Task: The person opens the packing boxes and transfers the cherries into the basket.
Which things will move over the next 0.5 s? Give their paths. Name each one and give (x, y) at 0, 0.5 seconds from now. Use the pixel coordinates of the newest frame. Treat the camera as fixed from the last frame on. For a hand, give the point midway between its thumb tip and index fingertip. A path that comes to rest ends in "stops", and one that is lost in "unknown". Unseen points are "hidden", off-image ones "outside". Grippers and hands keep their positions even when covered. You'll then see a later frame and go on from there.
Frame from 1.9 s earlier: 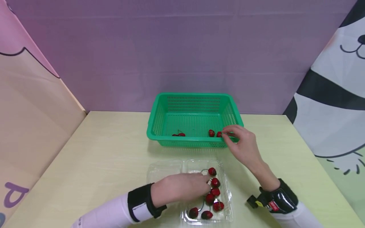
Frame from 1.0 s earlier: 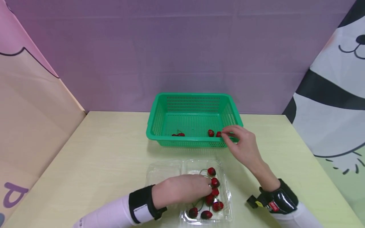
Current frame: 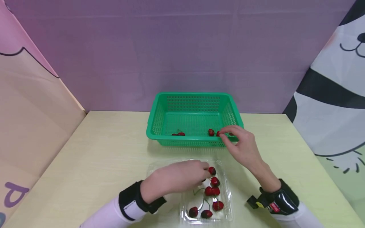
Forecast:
pair of red cherries: (205, 187) (205, 175)
left hand: (204, 183) (202, 175)

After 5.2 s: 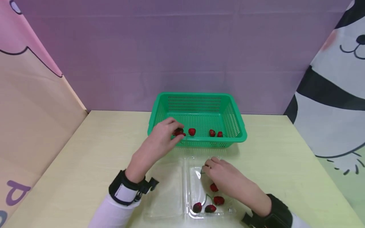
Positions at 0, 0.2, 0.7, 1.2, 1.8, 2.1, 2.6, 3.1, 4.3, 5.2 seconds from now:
pair of red cherries: (185, 132) (184, 132) (183, 131) (182, 131) (181, 130) (181, 130) (179, 129) (176, 124) (172, 133) (172, 133)
pair of red cherries: hidden hidden hidden hidden hidden hidden hidden (214, 179) (212, 172) (213, 165)
right hand: (212, 173) (212, 173) (213, 173) (215, 174) (216, 177) (216, 175) (215, 174) (214, 172) (210, 167) (213, 161)

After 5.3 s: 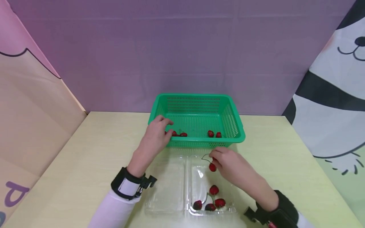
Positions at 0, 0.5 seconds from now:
pair of red cherries: (213, 163) (216, 156)
right hand: (212, 160) (217, 154)

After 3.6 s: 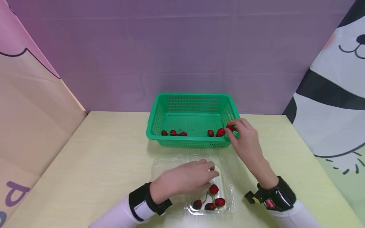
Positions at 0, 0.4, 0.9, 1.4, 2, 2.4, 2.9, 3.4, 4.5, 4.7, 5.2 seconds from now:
pair of red cherries: (217, 196) (217, 196) (217, 196) (218, 197) (217, 201) (218, 198) (218, 196) (218, 188) (208, 163) (205, 159) (196, 149)
left hand: (213, 183) (213, 185) (210, 192) (209, 193) (211, 193) (213, 193) (214, 192) (214, 183) (206, 158) (203, 154) (194, 145)
right hand: (227, 128) (226, 128) (227, 129) (226, 129) (226, 129) (226, 129) (225, 130) (225, 130) (221, 136) (221, 136) (211, 152)

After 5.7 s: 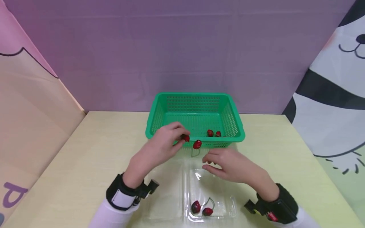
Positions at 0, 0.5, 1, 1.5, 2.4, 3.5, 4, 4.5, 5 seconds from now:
pair of red cherries: (192, 142) (188, 137) (185, 134) (185, 132) (181, 129) (177, 129) (175, 128) (169, 126) (169, 132)
pair of dark red cherries: (202, 209) (202, 209) (202, 209) (202, 209) (199, 203) (201, 199) (201, 194) (201, 185) (201, 183)
left hand: (188, 139) (185, 135) (182, 131) (181, 130) (179, 128) (174, 126) (172, 126) (167, 125) (167, 127)
right hand: (204, 167) (200, 186) (199, 197) (197, 201) (198, 197) (197, 196) (198, 192) (199, 185) (199, 182)

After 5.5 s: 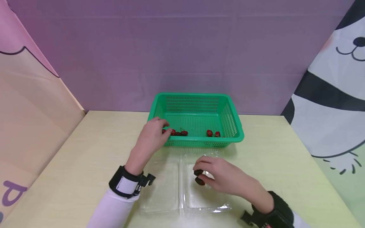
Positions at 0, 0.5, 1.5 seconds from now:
pair of dark red cherries: (199, 177) (200, 164) (219, 132)
right hand: (198, 176) (200, 164) (221, 130)

